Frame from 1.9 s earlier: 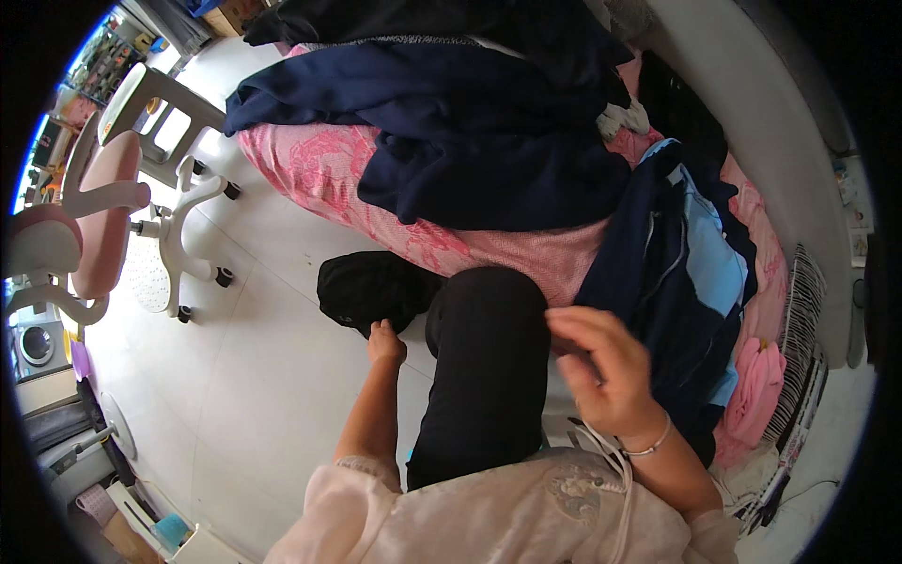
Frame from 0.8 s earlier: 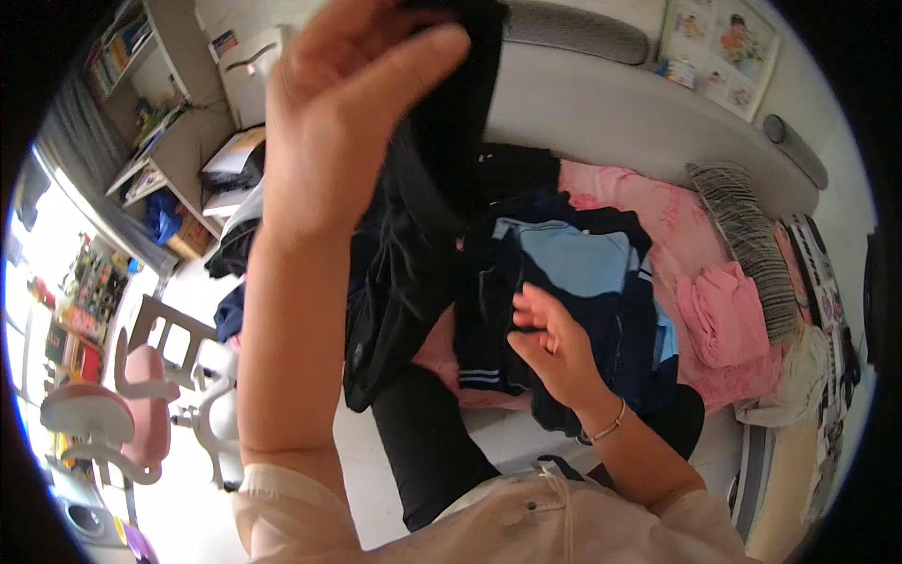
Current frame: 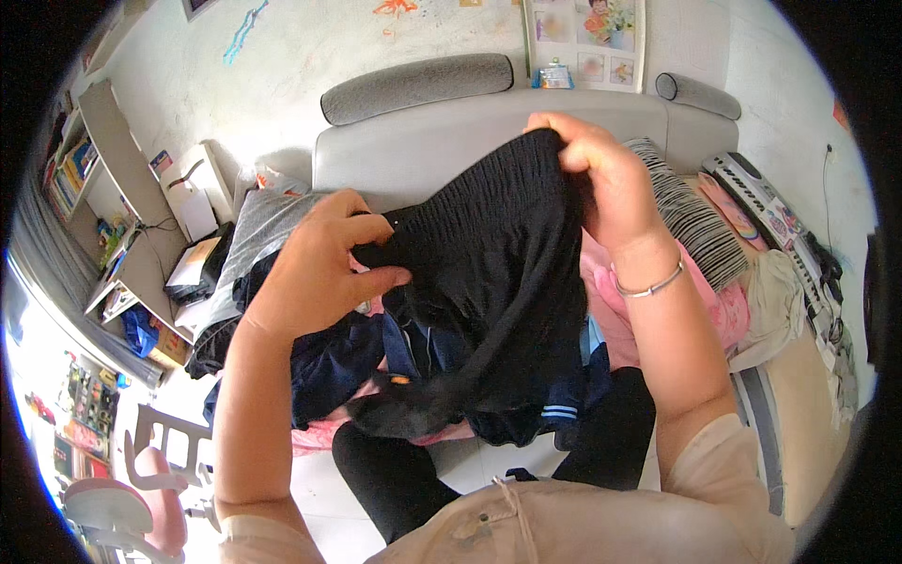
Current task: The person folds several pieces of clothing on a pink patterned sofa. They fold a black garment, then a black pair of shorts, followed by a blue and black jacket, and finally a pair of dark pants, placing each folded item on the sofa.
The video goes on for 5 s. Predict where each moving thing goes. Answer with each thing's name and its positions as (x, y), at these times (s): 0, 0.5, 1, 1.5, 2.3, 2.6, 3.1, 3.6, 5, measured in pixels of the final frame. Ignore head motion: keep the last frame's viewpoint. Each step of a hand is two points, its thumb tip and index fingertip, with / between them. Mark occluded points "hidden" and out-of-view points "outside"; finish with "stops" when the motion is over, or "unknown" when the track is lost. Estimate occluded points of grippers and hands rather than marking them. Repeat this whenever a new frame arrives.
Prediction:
black shorts: (493, 275) (526, 269) (501, 293) (520, 315) (482, 246) (482, 247) (427, 273) (486, 236) (549, 209)
left hand: (399, 281)/(382, 240) (311, 227)/(326, 192) (332, 187)/(333, 193) (429, 299)/(451, 241) (234, 146)/(210, 132) (192, 118)/(202, 106) (183, 143)/(192, 111) (168, 161)/(190, 129) outside
right hand: (563, 153)/(529, 160) (660, 71)/(639, 73) (582, 166)/(589, 153) (578, 137)/(545, 138) (636, 84)/(646, 79) (646, 83)/(664, 94) (653, 181)/(648, 165) (683, 28)/(651, 7) (603, 69)/(583, 72)

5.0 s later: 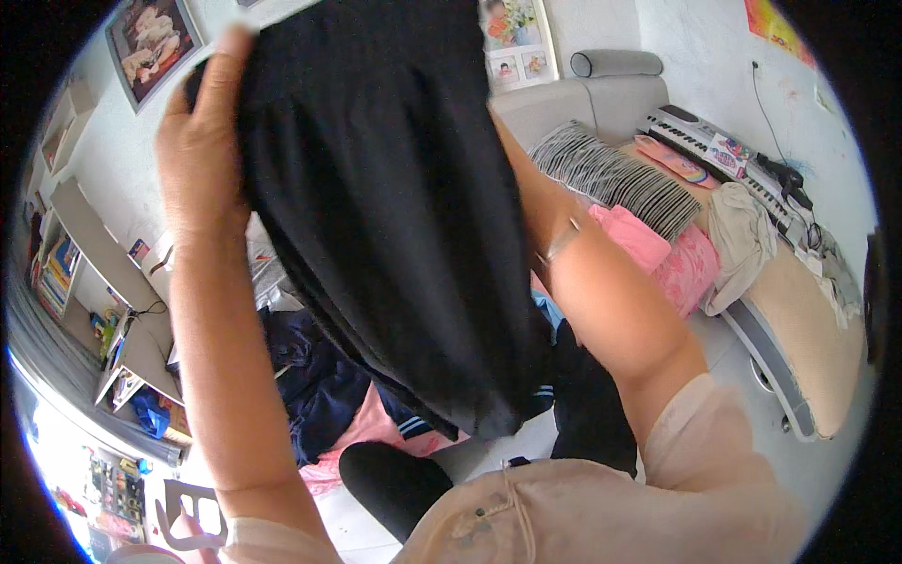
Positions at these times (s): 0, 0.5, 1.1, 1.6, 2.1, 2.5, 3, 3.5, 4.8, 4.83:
black shorts: (402, 211) (346, 204) (336, 239) (381, 262) (341, 263) (438, 349) (426, 355) (441, 330) (451, 329) (451, 328)
left hand: (236, 37)/(246, 58) (178, 34)/(190, 59) (124, 132)/(145, 147) (173, 156)/(194, 170) (166, 293)/(192, 268) (336, 417)/(352, 439) (338, 430)/(355, 450) (304, 362)/(331, 386) (387, 359)/(384, 364) (386, 359)/(383, 364)
right hand: (411, 97)/(407, 103) (488, 297)/(464, 317) (518, 250)/(486, 255) (491, 170)/(480, 177) (502, 184)/(488, 192) (510, 353)/(528, 361) (457, 366)/(450, 343) (472, 366)/(463, 362) (511, 359)/(517, 344) (512, 360)/(518, 344)

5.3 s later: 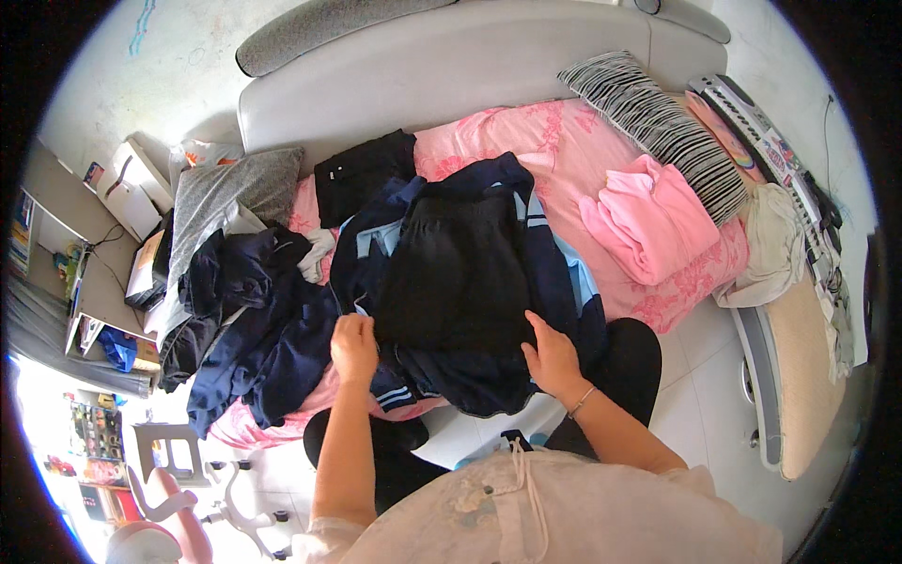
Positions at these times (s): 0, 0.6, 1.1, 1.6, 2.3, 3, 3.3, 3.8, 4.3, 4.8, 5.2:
black shorts: (451, 282) (457, 274) (457, 250) (480, 295) (479, 280) (474, 268) (461, 266) (380, 175) (364, 176) stops
left hand: (368, 320)/(363, 323) (404, 351)/(412, 314) (375, 305)/(379, 287) (393, 345)/(401, 329) (425, 291)/(405, 270) (435, 326)/(431, 285) (390, 287)/(383, 269) (292, 169)/(287, 163) (359, 275)/(334, 256) (333, 335)/(325, 338) (478, 367)/(469, 348)
right hand: (526, 347)/(532, 313) (517, 357)/(506, 323) (540, 273)/(536, 256) (568, 304)/(560, 292) (539, 260)/(546, 236) (538, 291)/(523, 263) (529, 234)/(530, 227) (418, 114)/(415, 119) (519, 215)/(525, 201) (533, 349)/(550, 309) (538, 374)/(541, 374)

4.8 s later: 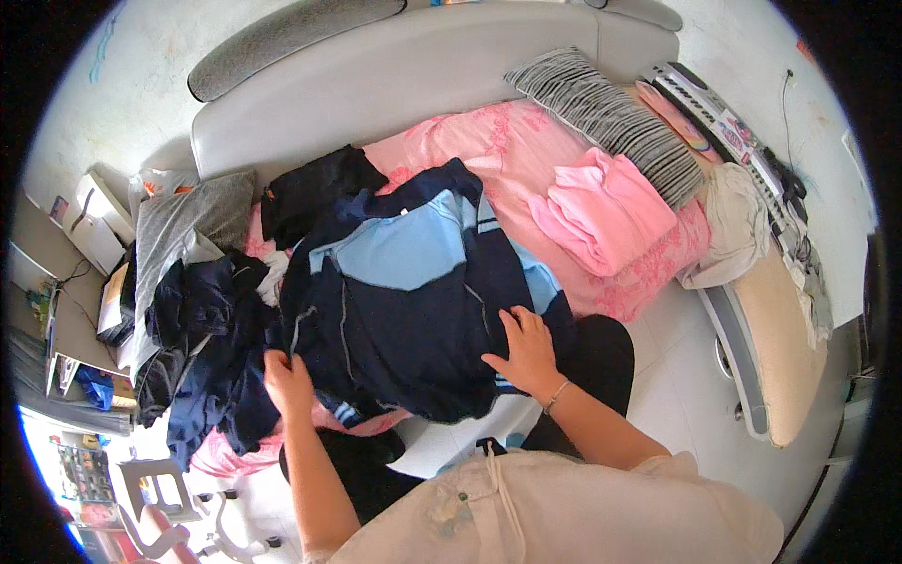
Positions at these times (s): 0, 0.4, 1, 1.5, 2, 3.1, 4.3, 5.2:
navy and light blue jacket: (411, 303) (435, 297) (431, 298) (434, 311) stops
left hand: (295, 357)/(288, 361) (439, 376)/(428, 357) (442, 402)/(445, 406) (444, 399)/(454, 401) (460, 407)/(465, 413) (476, 428)/(475, 432) (460, 400)/(468, 406) (462, 398)/(473, 409)
right hand: (493, 352)/(507, 311) (502, 377)/(505, 376) (503, 374)/(503, 382) (486, 395)/(486, 402) (476, 400)/(475, 407) (473, 412)/(480, 421) (487, 406)/(486, 418) (485, 408)/(480, 410)

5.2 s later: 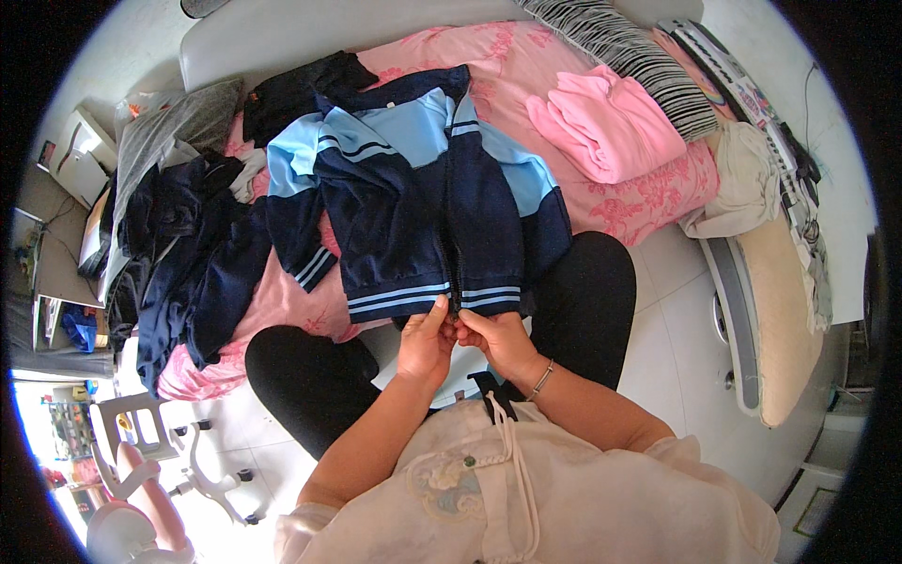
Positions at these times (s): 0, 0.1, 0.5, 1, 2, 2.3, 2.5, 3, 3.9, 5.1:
navy and light blue jacket: (416, 202) (415, 202) (417, 205) (413, 208) (394, 206) (394, 201) (391, 193) (404, 217) (349, 238) (291, 295)
left hand: (438, 298)/(449, 313) (440, 299)/(450, 314) (446, 318)/(451, 333) (436, 316)/(447, 327) (460, 375)/(460, 359) (467, 376)/(460, 369) (463, 354)/(460, 369) (448, 338)/(456, 377) (383, 330)/(371, 312) (86, 377)/(85, 369)
right hand: (464, 312)/(458, 315) (465, 311)/(459, 313) (465, 311)/(459, 322) (458, 335)/(458, 314) (425, 132)/(433, 131) (402, 64)/(408, 63) (387, 40)/(395, 39) (449, 108)/(468, 111) (392, 327)/(385, 311) unknown

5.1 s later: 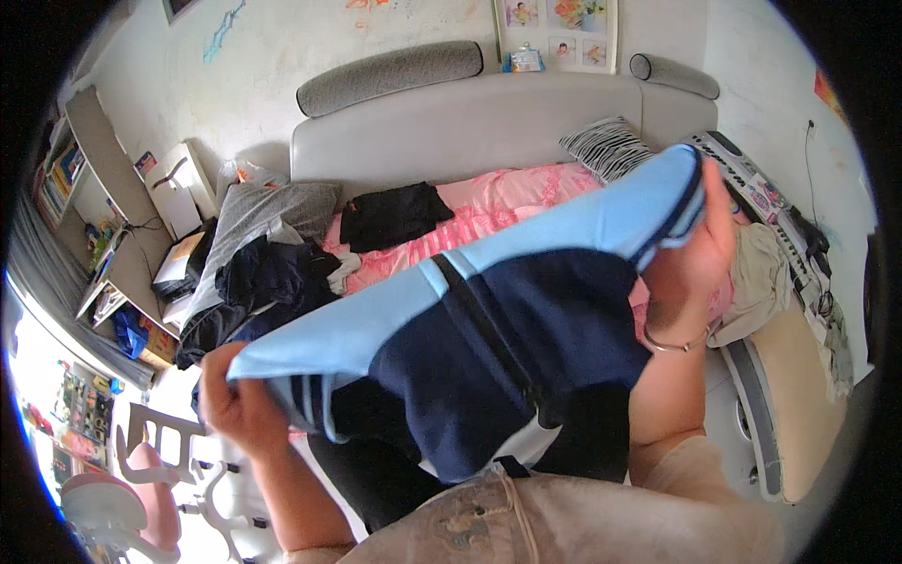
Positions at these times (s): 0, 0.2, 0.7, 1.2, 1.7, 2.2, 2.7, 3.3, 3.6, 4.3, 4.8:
navy and light blue jacket: (479, 317) (487, 333) (472, 327) (470, 321) (471, 318) (465, 321) (460, 322) (460, 320) (462, 324) (463, 319) (473, 321)
left hand: (240, 354)/(243, 349) (193, 357)/(200, 355) (389, 324)/(369, 305) (380, 333)/(364, 331) (360, 323)/(360, 326) (334, 313)/(332, 315) (374, 279)/(370, 285) (369, 276)/(365, 273) (373, 279)/(368, 274) (387, 271)/(376, 270) (424, 340)/(408, 322)
right hand: (711, 171)/(688, 152) (777, 208)/(737, 163) (534, 259)/(536, 269) (540, 273)/(553, 267) (549, 258)/(558, 272) (559, 253)/(568, 254) (522, 246)/(531, 247) (520, 244)/(525, 238) (513, 248)/(517, 242) (502, 242)/(508, 233) (541, 314)/(545, 292)

